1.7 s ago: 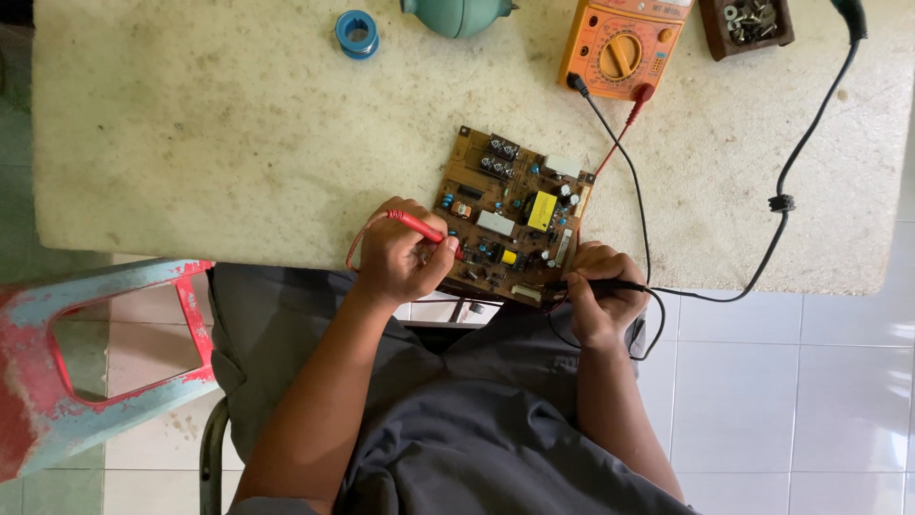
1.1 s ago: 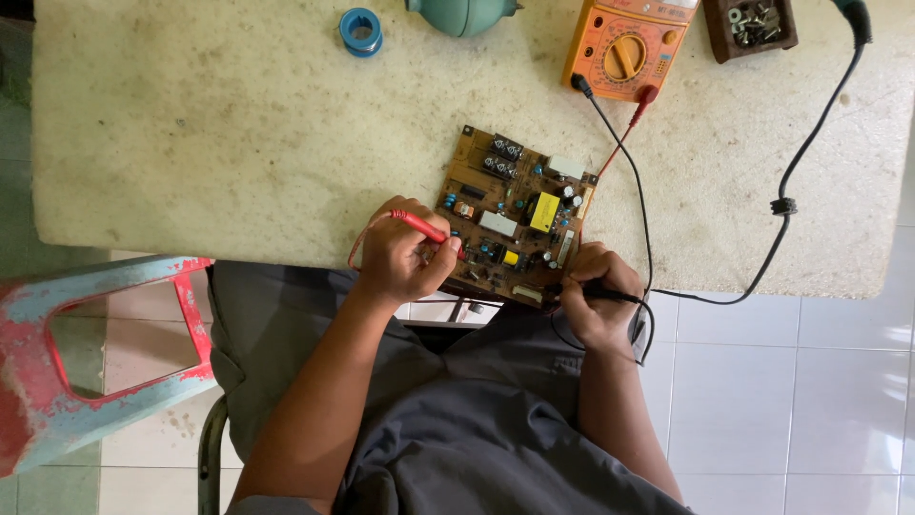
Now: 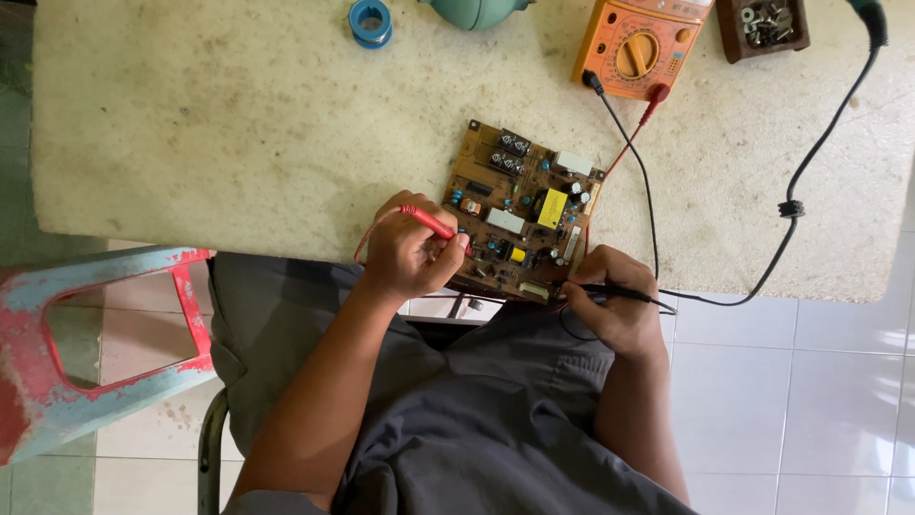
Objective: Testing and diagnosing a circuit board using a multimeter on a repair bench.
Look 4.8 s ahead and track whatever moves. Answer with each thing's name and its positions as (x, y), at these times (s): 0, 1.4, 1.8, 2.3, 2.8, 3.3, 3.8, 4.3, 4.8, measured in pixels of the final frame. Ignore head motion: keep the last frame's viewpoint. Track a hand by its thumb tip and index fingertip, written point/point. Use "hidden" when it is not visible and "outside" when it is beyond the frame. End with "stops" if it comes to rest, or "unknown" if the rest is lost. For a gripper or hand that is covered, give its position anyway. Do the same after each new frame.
black multimeter probe: (606, 290) (623, 280) stops
right hand: (558, 284)/(576, 287) (580, 271)/(596, 279) (582, 272)/(597, 278) (583, 272)/(598, 278) (583, 272)/(596, 277) (585, 274)/(598, 275) (587, 272)/(615, 280) (582, 273)/(605, 281) (579, 272)/(604, 281)

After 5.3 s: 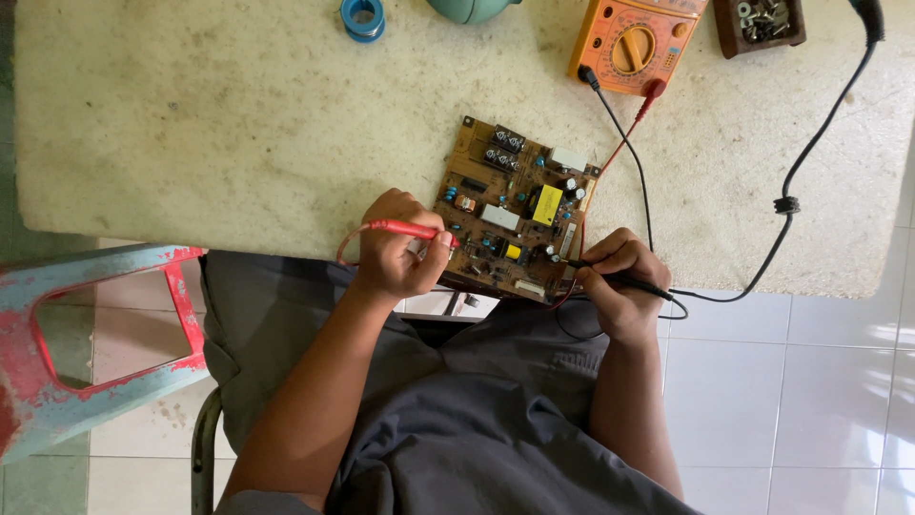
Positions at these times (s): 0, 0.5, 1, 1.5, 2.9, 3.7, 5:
red multimeter probe: (415, 230) (396, 221) (455, 218) (467, 223) (466, 221) (467, 221) (414, 189)
black multimeter probe: (619, 276) (620, 277) (621, 276) (620, 275) (615, 271) (615, 270) (630, 238)
left hand: (449, 232)/(443, 238) (430, 217)/(434, 219) (489, 224)/(490, 228) (499, 228)/(500, 227) (499, 223)/(496, 226) (497, 222)/(495, 225) (446, 192)/(451, 204)
right hand: (577, 268)/(602, 277) (578, 268)/(603, 276) (581, 268)/(603, 275) (575, 266)/(599, 272) (573, 262)/(596, 267) (572, 262)/(595, 268) (615, 230)/(627, 236)

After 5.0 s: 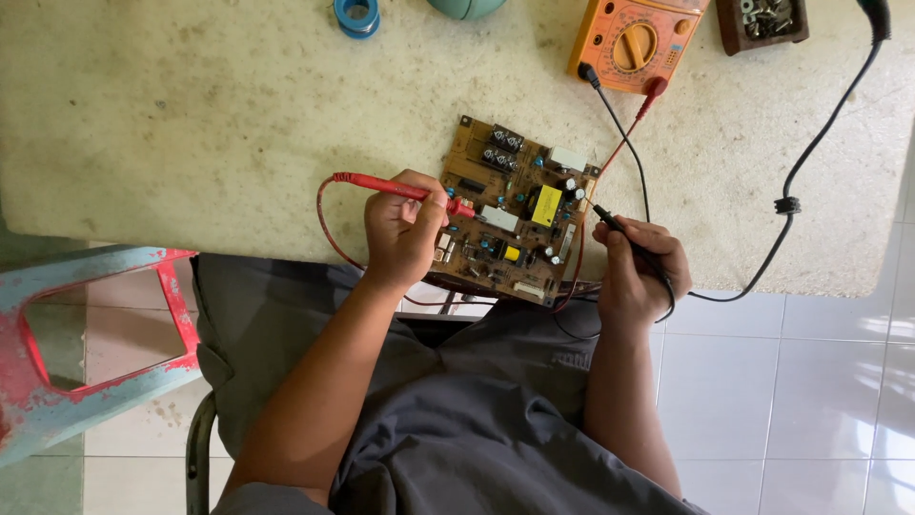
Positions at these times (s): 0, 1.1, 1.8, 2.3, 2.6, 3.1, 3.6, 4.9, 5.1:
red multimeter probe: (409, 192) (456, 217) (458, 218) (457, 218) (458, 219) (457, 219) (457, 219) stops
black multimeter probe: (629, 240) (623, 238) (623, 239) (621, 233) (617, 231) (616, 231) (631, 259) (617, 260) (617, 260)
left hand: (442, 195)/(447, 207) (496, 222)/(495, 225) (495, 225)/(496, 228) (494, 225)/(495, 226) (493, 225)/(496, 226) (493, 225)/(495, 226) (493, 225)/(496, 226) (496, 225)/(497, 224) (496, 216)/(496, 221)
right hand: (613, 232)/(625, 238) (606, 228)/(615, 235) (606, 228)/(616, 232) (611, 229)/(618, 226) (606, 226)/(613, 224) (611, 226)/(617, 226) (620, 255)/(640, 265) (605, 257)/(615, 263) (606, 255)/(615, 262)

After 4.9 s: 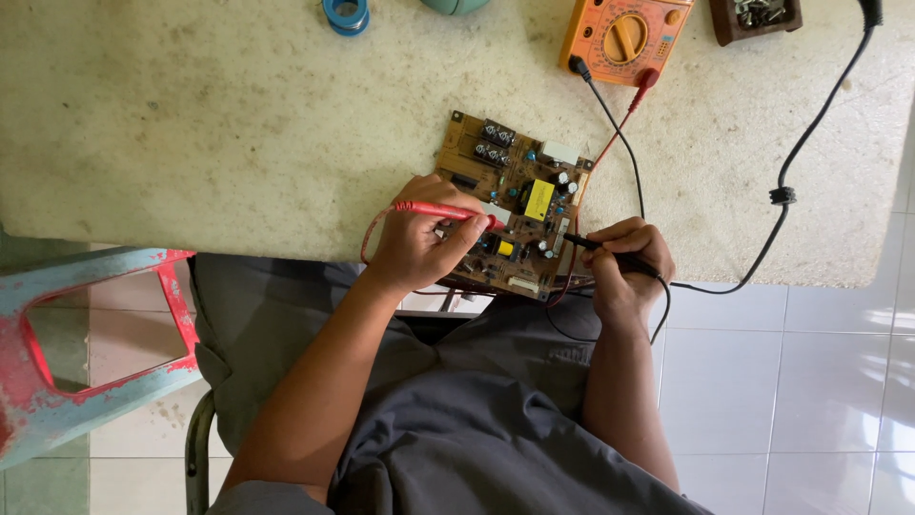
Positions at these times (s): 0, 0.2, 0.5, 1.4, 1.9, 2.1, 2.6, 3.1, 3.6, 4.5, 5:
red multimeter probe: (450, 212) (451, 207) (466, 191) (494, 196) (513, 180) (513, 171) (503, 171) (504, 170) (499, 173) (503, 176) (495, 173)
left hand: (487, 219)/(488, 218) (487, 210)/(488, 215) (503, 203)/(495, 212) (517, 208)/(499, 214) (527, 196)/(505, 212) (529, 193)/(504, 211) (526, 186)/(510, 204) stops

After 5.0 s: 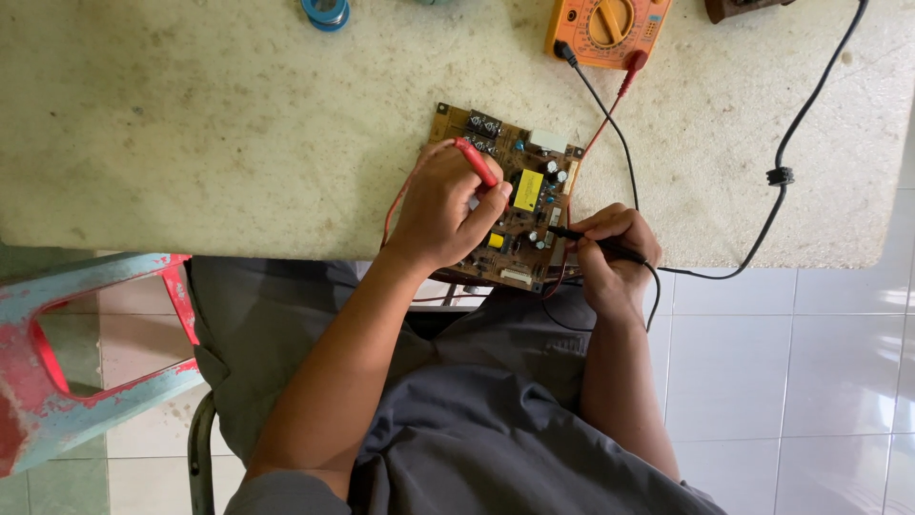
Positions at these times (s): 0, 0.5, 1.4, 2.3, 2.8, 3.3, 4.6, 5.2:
circuit board: (493, 196) (493, 196) (493, 196) (493, 196) (493, 196) (493, 196) (424, 203) (499, 119)
red multimeter probe: (479, 164) (493, 173) (493, 172) (500, 228) (500, 245) (505, 238) (275, 198) (263, 190)
black multimeter probe: (599, 243) (599, 243) (586, 257) (584, 259) (595, 261) (605, 260) (530, 297) (717, 183)
left hand: (510, 182)/(499, 196) (512, 193)/(498, 208) (513, 191)/(496, 207) (526, 238)/(514, 248) (521, 247)/(505, 254) (524, 241)/(508, 249) (303, 187)/(314, 199) (281, 183)/(296, 188)
right hand: (584, 238)/(593, 243) (584, 238)/(593, 243) (548, 259)/(564, 259) (542, 260)/(557, 259) (555, 262)/(573, 263) (567, 261)/(589, 262) (502, 290)/(499, 244) (669, 132)/(658, 177)

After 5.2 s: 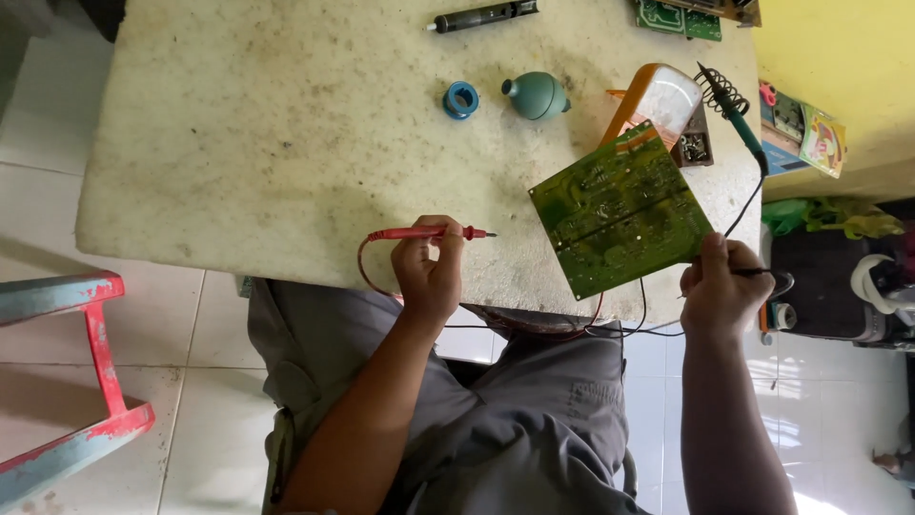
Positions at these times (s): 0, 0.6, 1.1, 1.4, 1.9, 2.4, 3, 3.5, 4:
circuit board: (623, 210) (541, 254) (549, 259) (549, 259) (541, 259) (544, 256) (544, 267) stops
red multimeter probe: (432, 232) (420, 241) (494, 266) (504, 273) (458, 248) (416, 236) (441, 244) (477, 251) (470, 249)
black multimeter probe: (745, 272) (589, 364) (628, 370) (683, 321) (606, 261) (554, 270) (633, 314) (588, 251) (571, 271)
left hand: (453, 228)/(461, 234) (449, 229)/(455, 237) (527, 271)/(532, 275) (535, 280)/(537, 288) (488, 249)/(495, 256) (441, 230)/(452, 236) (469, 240)/(476, 244) (507, 248)/(510, 239) (500, 249)/(500, 243)
right hand: (711, 236)/(703, 264) (591, 314)/(583, 326) (682, 346)/(645, 338) (739, 321)/(703, 300) (667, 263)/(620, 238) (482, 297)/(497, 260) (603, 317)/(585, 302) (636, 247)/(589, 250) (556, 266)/(569, 266)

